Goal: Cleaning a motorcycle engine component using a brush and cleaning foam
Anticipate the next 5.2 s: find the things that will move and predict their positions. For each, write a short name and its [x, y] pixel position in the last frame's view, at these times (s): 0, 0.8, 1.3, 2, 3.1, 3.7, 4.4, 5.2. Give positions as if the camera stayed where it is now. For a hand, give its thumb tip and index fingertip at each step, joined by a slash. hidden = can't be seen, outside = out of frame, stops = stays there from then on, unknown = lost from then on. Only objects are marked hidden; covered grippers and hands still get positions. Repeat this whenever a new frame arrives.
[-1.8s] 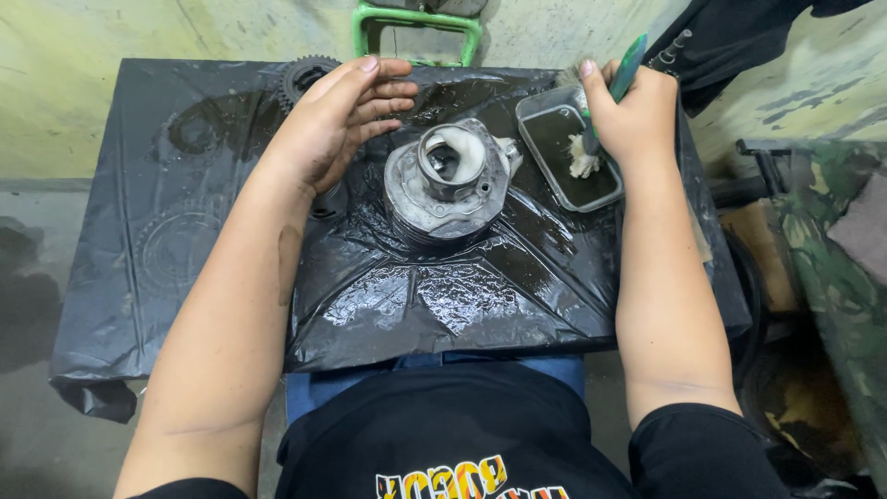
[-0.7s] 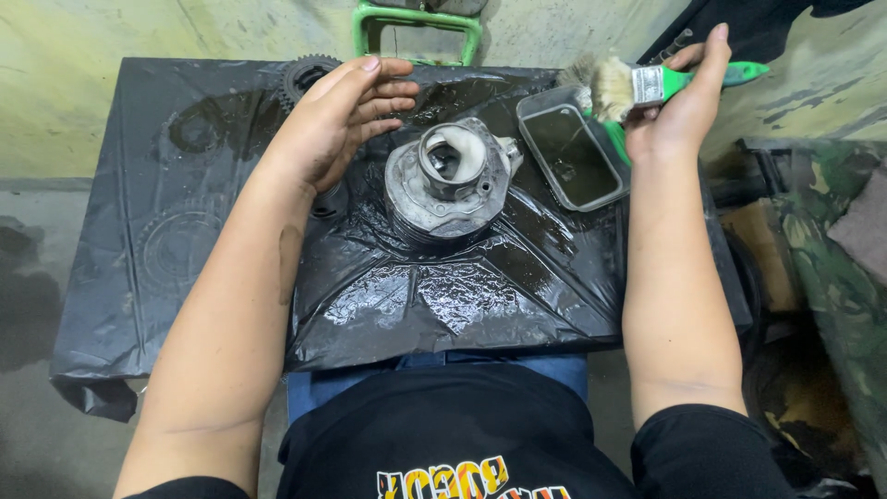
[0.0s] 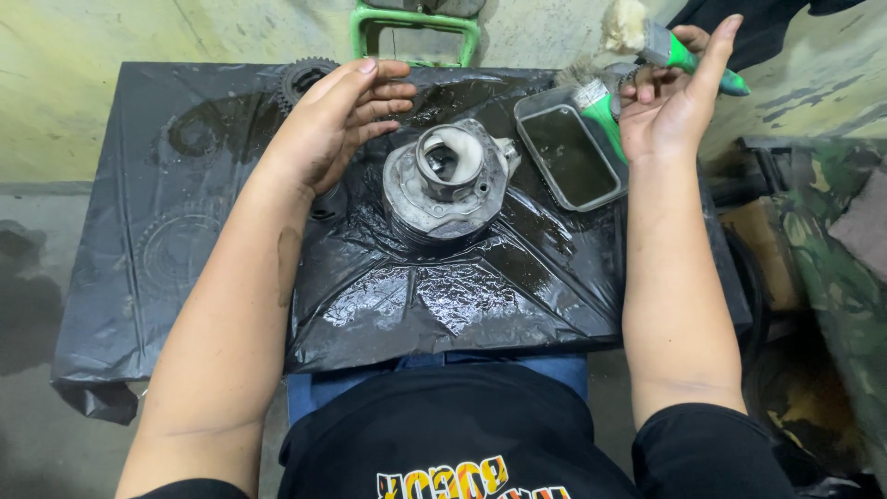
green-handled paintbrush with cream bristles: [676, 53] [685, 51] [696, 50] [697, 49] [605, 86] [561, 130] [554, 114] [532, 112]
right hand: [734, 36]/[677, 44] [738, 27]/[681, 50] [738, 37]/[692, 79] [722, 36]/[689, 75] [616, 52]/[595, 82] [555, 101]/[546, 124] [551, 92]/[542, 106] [529, 97]/[521, 107]

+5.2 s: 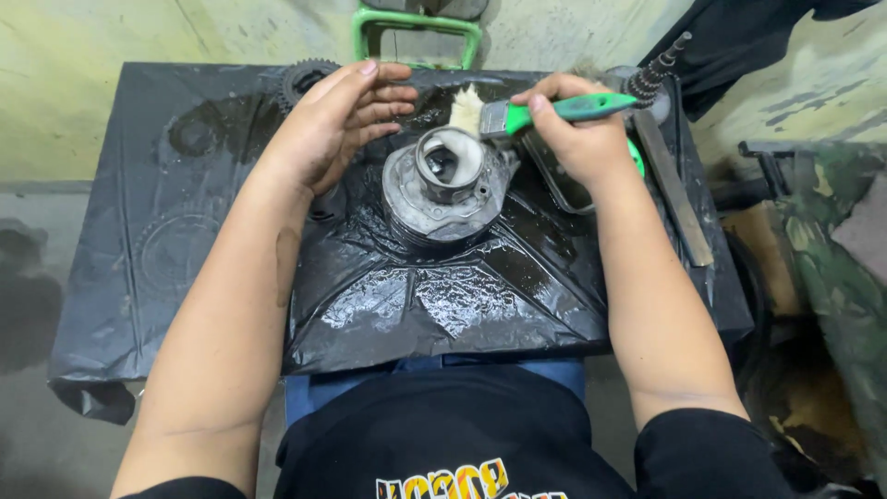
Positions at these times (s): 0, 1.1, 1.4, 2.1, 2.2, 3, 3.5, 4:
green-handled paintbrush with cream bristles: [534, 114] [559, 144] [547, 172] [561, 150] [562, 125] [560, 153] [547, 126] [561, 122]
right hand: [531, 98]/[523, 109] [552, 114]/[539, 138] [535, 149]/[523, 168] [552, 121]/[538, 150] [559, 94]/[543, 119] [550, 120]/[537, 148] [549, 98]/[531, 119] [560, 87]/[541, 117]

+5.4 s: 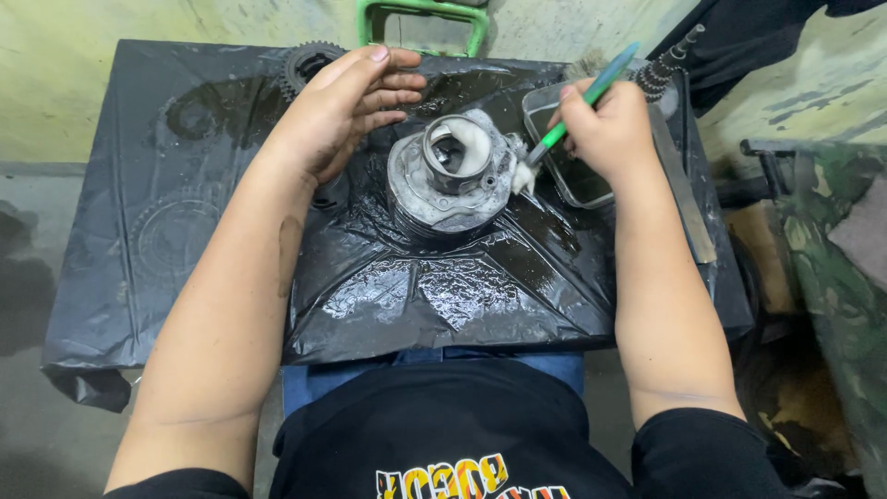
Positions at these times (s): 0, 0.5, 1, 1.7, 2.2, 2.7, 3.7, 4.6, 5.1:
green-handled paintbrush with cream bristles: [565, 123] [587, 94] [592, 111] [553, 105] [571, 95] [550, 107] [564, 92] [569, 118] [573, 137]
right hand: [565, 90]/[555, 123] [600, 57]/[578, 93] [597, 75]/[578, 107] [546, 84]/[537, 107] [577, 62]/[556, 94] [544, 86]/[534, 102] [566, 65]/[547, 86] [571, 89]/[555, 115] [569, 105]/[560, 133]

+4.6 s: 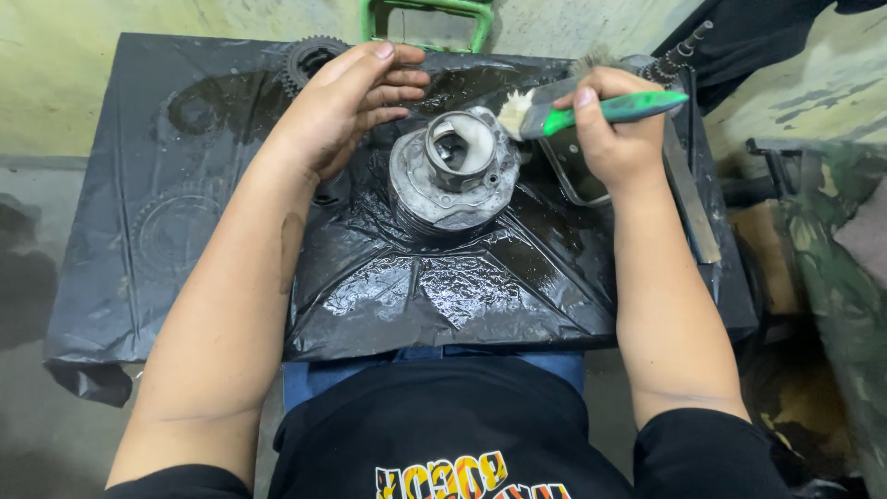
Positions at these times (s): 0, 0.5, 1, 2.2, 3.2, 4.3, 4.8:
green-handled paintbrush with cream bristles: [575, 115] [579, 135] [597, 111] [571, 114] [550, 103] [574, 136] [569, 150]
right hand: [578, 86]/[561, 113] [576, 102]/[565, 131] [608, 67]/[578, 105] [577, 81]/[551, 107] [547, 87]/[534, 95] [576, 99]/[556, 130] [561, 115]/[544, 149]

